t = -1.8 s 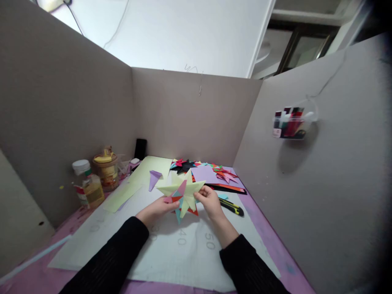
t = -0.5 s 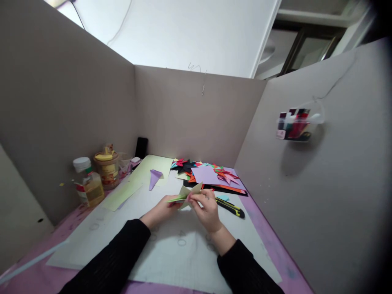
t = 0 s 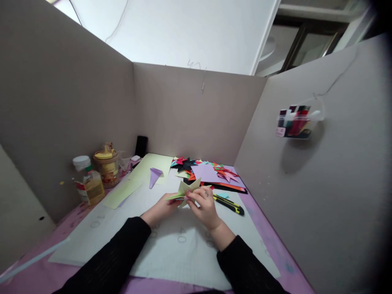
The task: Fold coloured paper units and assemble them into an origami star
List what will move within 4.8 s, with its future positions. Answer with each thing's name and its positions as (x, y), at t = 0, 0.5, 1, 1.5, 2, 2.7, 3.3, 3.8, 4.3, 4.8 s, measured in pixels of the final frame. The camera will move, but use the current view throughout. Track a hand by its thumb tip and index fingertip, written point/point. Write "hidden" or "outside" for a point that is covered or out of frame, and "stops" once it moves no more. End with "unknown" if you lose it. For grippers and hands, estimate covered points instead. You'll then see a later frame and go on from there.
multicoloured origami star: (186, 192) (185, 192) (185, 192) (186, 192) (185, 191) (177, 183) (186, 186) (182, 186) (175, 177) (186, 188)
left hand: (185, 201)/(190, 197) (185, 199)/(190, 196) (185, 199)/(189, 197) (184, 199)/(187, 201) (184, 199)/(187, 200) (176, 186)/(180, 184) (165, 182)/(176, 180) unknown
right hand: (189, 199)/(187, 196) (192, 196)/(189, 199) (191, 196)/(189, 196) (192, 197)/(187, 195) (191, 194)/(189, 195) (186, 192)/(186, 187) (196, 191)/(196, 184) (197, 188)/(198, 183) (198, 192)/(199, 189) (195, 195)/(194, 194)

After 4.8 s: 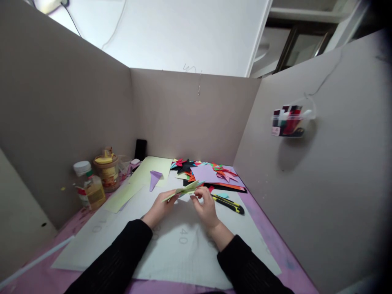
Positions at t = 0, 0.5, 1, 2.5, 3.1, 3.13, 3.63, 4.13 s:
right hand: (194, 196)/(193, 195) (191, 199)/(187, 198) (192, 199)/(186, 201) (194, 194)/(194, 191) (194, 194)/(194, 196) (193, 194)/(193, 197) (192, 194)/(190, 193) (193, 196)/(188, 195)

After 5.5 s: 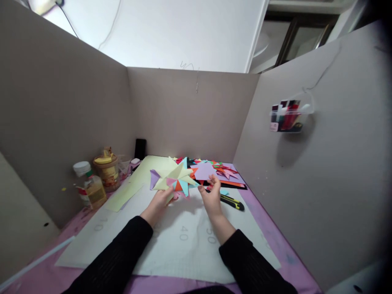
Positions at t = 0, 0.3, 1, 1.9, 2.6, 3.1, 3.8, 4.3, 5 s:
multicoloured origami star: (177, 180) (182, 185) (184, 190) (186, 189) (185, 188) (184, 186) (184, 185) (185, 190) (186, 191)
right hand: (199, 185)/(209, 176) (191, 189)/(188, 186) (192, 192)/(190, 186) (194, 195)/(189, 195) (194, 196)/(189, 198) (192, 197)/(187, 197) (192, 196)/(187, 197) (193, 192)/(193, 192) (192, 194)/(194, 190)

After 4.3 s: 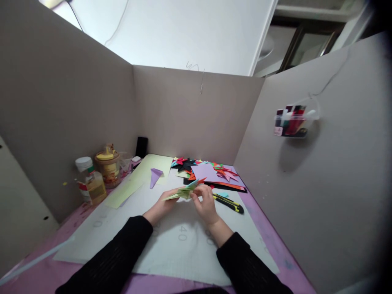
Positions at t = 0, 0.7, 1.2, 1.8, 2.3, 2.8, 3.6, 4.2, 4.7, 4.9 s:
multicoloured origami star: (186, 190) (186, 191) (186, 190) (187, 190) (186, 191) (187, 191) (182, 183) (184, 190) (185, 185) (186, 187)
left hand: (183, 196)/(188, 192) (183, 196)/(189, 190) (184, 196)/(189, 192) (184, 197)/(187, 199) (184, 198)/(188, 199) (184, 199)/(189, 201) (178, 189)/(184, 187) (181, 196)/(185, 191) (181, 192)/(184, 187) (183, 194)/(187, 191)
right hand: (194, 193)/(194, 192) (193, 194)/(195, 190) (189, 197)/(188, 194) (194, 195)/(187, 193) (193, 196)/(187, 195) (191, 194)/(190, 196) (189, 190)/(186, 188) (191, 193)/(189, 186) (198, 190)/(205, 180) (194, 195)/(192, 193)

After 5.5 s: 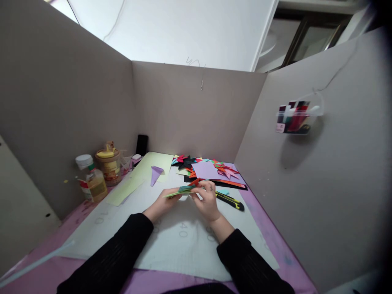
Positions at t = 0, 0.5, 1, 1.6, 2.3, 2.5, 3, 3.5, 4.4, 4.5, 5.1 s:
multicoloured origami star: (186, 190) (186, 190) (187, 188) (187, 187) (188, 190) (188, 189) (179, 178) (189, 180) (186, 187) stops
left hand: (183, 195)/(189, 191) (184, 196)/(190, 190) (184, 194)/(188, 190) (185, 193)/(187, 193) (185, 196)/(190, 195) (186, 196)/(190, 194) (173, 180)/(177, 179) (174, 183)/(180, 177) (182, 193)/(187, 190) stops
right hand: (194, 191)/(191, 192) (194, 188)/(195, 190) (193, 190)/(193, 191) (195, 192)/(187, 189) (194, 193)/(188, 192) (192, 190)/(192, 192) (197, 184)/(209, 175) (192, 186)/(192, 182) (197, 189)/(195, 185) (196, 191)/(195, 190) (196, 194)/(189, 194)

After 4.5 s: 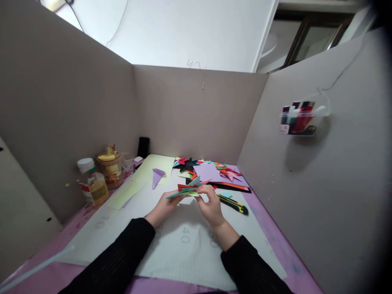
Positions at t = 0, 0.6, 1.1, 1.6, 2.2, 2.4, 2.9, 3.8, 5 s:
multicoloured origami star: (188, 189) (189, 191) (188, 192) (188, 192) (190, 190) (189, 190) (189, 190) (189, 191) (178, 178)
left hand: (185, 196)/(189, 191) (184, 197)/(188, 194) (184, 197)/(188, 192) (183, 197)/(188, 192) (183, 196)/(188, 191) (183, 195)/(188, 191) (183, 196)/(188, 192) (184, 199)/(190, 194) (172, 182)/(176, 181)
right hand: (198, 194)/(197, 193) (198, 197)/(191, 197) (197, 198)/(189, 197) (196, 196)/(192, 197) (198, 193)/(194, 192) (196, 195)/(191, 192) (194, 195)/(191, 193) (196, 195)/(191, 195) (196, 188)/(205, 178)

